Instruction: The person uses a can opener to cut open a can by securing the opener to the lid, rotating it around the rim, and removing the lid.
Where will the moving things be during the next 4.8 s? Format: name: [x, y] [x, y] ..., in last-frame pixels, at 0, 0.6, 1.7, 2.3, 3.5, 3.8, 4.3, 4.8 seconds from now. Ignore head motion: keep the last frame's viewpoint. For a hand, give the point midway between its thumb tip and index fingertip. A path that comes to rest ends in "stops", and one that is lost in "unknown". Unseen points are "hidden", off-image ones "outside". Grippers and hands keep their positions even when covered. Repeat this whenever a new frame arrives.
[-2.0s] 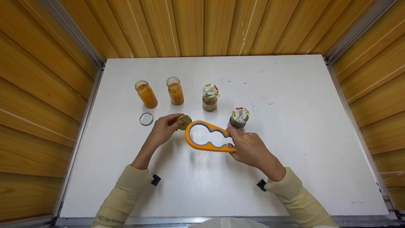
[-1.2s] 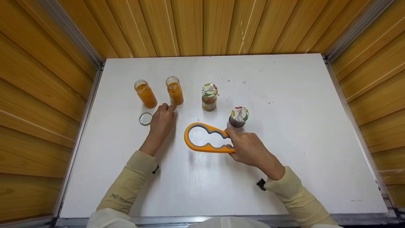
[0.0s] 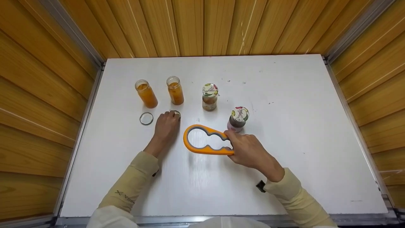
orange and gray jar opener: [209, 141] [210, 140] [213, 139] [213, 138] [213, 137] [214, 135] [215, 132] [210, 131]
glass jar with yellowish contents: [209, 101] [209, 101] [209, 101] [210, 101] [206, 109] [203, 117] [202, 133] [209, 140]
white fruit-patterned lid: [210, 90] [210, 90] [210, 90] [210, 90] [206, 99] [203, 107] [202, 124] [208, 132]
left hand: [180, 119] [185, 120] [199, 109] [210, 96] [212, 104] [210, 111] [210, 129] [216, 139]
right hand: [229, 146] [230, 146] [232, 144] [231, 143] [232, 144] [234, 141] [235, 140] [231, 139]

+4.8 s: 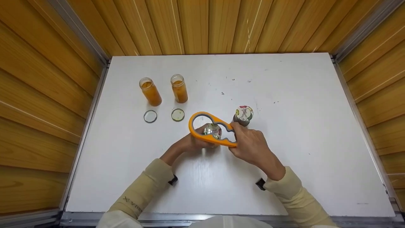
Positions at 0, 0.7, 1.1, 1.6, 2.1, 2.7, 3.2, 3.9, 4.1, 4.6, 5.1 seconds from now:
right hand: [234, 139] [231, 141] [233, 139] [234, 149] [237, 150] [230, 145] [228, 139] [228, 137] [228, 141] [228, 143] [228, 145]

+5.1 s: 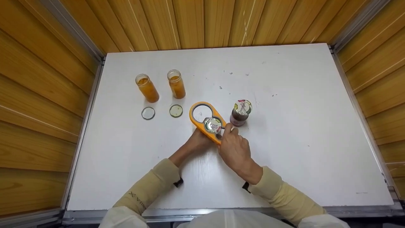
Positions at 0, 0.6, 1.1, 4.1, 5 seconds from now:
glass jar with yellowish contents: hidden hidden hidden [207, 118] [205, 97]
left hand: [222, 131] [220, 131] [220, 132] [217, 125] [214, 96]
right hand: [227, 140] [230, 137] [232, 135] [229, 132] [234, 133]

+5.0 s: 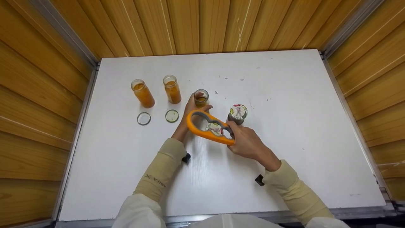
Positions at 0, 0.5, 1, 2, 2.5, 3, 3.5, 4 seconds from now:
glass jar with yellowish contents: [201, 102] [201, 93] [202, 87] stops
white fruit-patterned lid: [215, 129] [216, 132] [217, 132] [217, 132] [215, 133] [216, 133] [216, 134] [215, 137]
left hand: [210, 101] [210, 93] [208, 86] [201, 93] [201, 108] [210, 120] [210, 127] [214, 136]

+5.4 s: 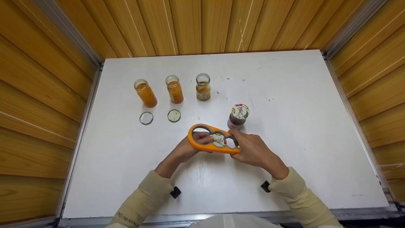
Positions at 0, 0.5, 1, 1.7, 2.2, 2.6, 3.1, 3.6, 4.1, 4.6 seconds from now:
orange and gray jar opener: [215, 139] [215, 139] [214, 138] [214, 141] [215, 141] [215, 141] [215, 141] [220, 139] [235, 127] [245, 118]
white fruit-patterned lid: [218, 140] [218, 140] [209, 137] [198, 112] stops
left hand: [219, 140] [220, 141] [212, 136] [201, 113] [204, 110] [203, 115] [204, 116] [209, 116] [218, 120] [233, 119]
right hand: [233, 146] [233, 147] [233, 146] [234, 149] [234, 148] [234, 148] [234, 149] [239, 148] [253, 136] [265, 128]

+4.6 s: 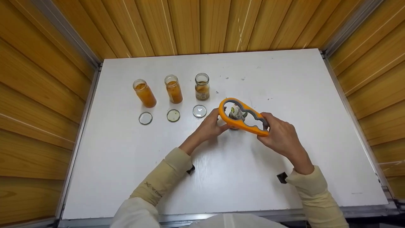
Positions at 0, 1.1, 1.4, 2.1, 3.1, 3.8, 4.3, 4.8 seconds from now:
orange and gray jar opener: [244, 117] [248, 113] [242, 116] [225, 124] [220, 129] stops
dark jar with patterned lid: [237, 116] [236, 116] [232, 120] [222, 130] stops
left hand: [232, 119] [244, 122] [240, 127] [230, 138] [230, 139] [230, 138] [230, 138] [234, 136]
right hand: [264, 127] [266, 123] [262, 125] [245, 131] [241, 136] [244, 146] [242, 143] [242, 136]

